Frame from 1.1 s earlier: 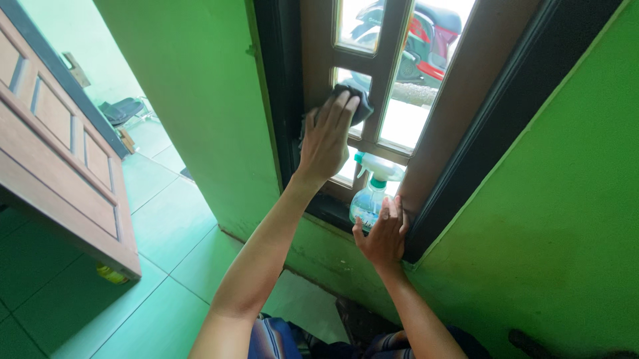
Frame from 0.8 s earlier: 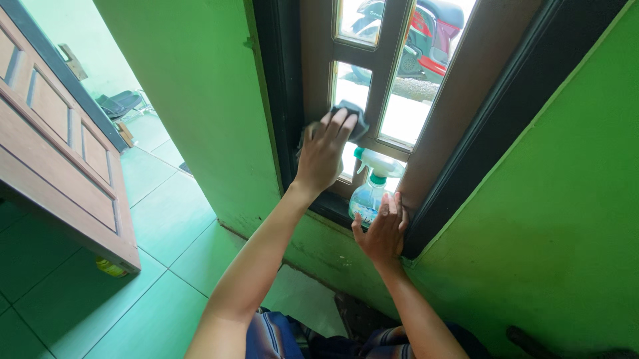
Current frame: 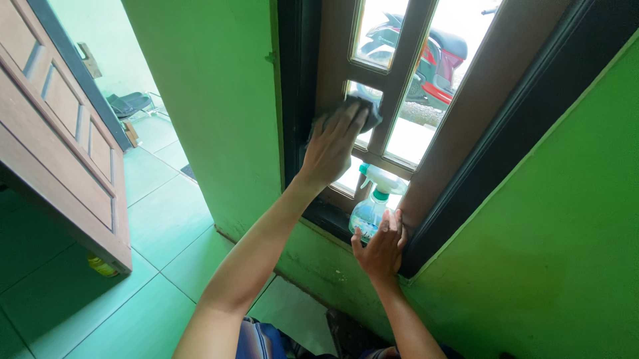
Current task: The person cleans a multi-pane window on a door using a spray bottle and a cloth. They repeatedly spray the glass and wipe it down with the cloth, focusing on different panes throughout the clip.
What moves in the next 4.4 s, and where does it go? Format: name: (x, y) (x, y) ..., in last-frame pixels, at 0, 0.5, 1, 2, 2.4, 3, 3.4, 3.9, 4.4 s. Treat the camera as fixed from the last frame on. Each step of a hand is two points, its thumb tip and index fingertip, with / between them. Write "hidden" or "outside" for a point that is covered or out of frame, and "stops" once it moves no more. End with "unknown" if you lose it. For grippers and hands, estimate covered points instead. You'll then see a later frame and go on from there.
dark gray cloth: (359, 114) (357, 122) (354, 133) (354, 138) (364, 116) (356, 129) (362, 104) stops
left hand: (341, 138)/(361, 110) (344, 142)/(364, 115) (340, 149)/(361, 125) (348, 157)/(355, 133) (351, 141)/(364, 114) (346, 151)/(358, 124) (351, 133)/(360, 105) stops

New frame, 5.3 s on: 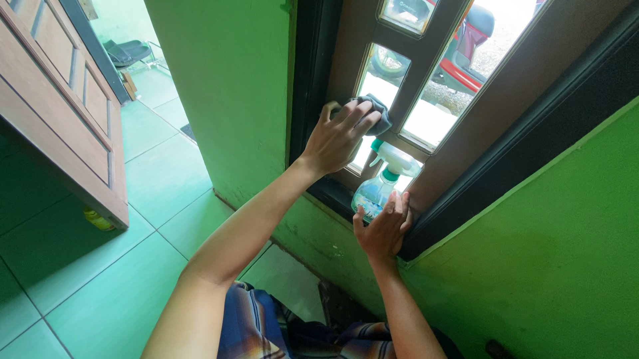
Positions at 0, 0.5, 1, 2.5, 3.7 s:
dark gray cloth: (369, 115) (367, 115) (370, 113) (378, 96) (369, 116)
left hand: (359, 130)/(376, 109) (358, 131)/(372, 108) (367, 128)/(380, 103) (370, 123)/(380, 94) (368, 130)/(380, 107)

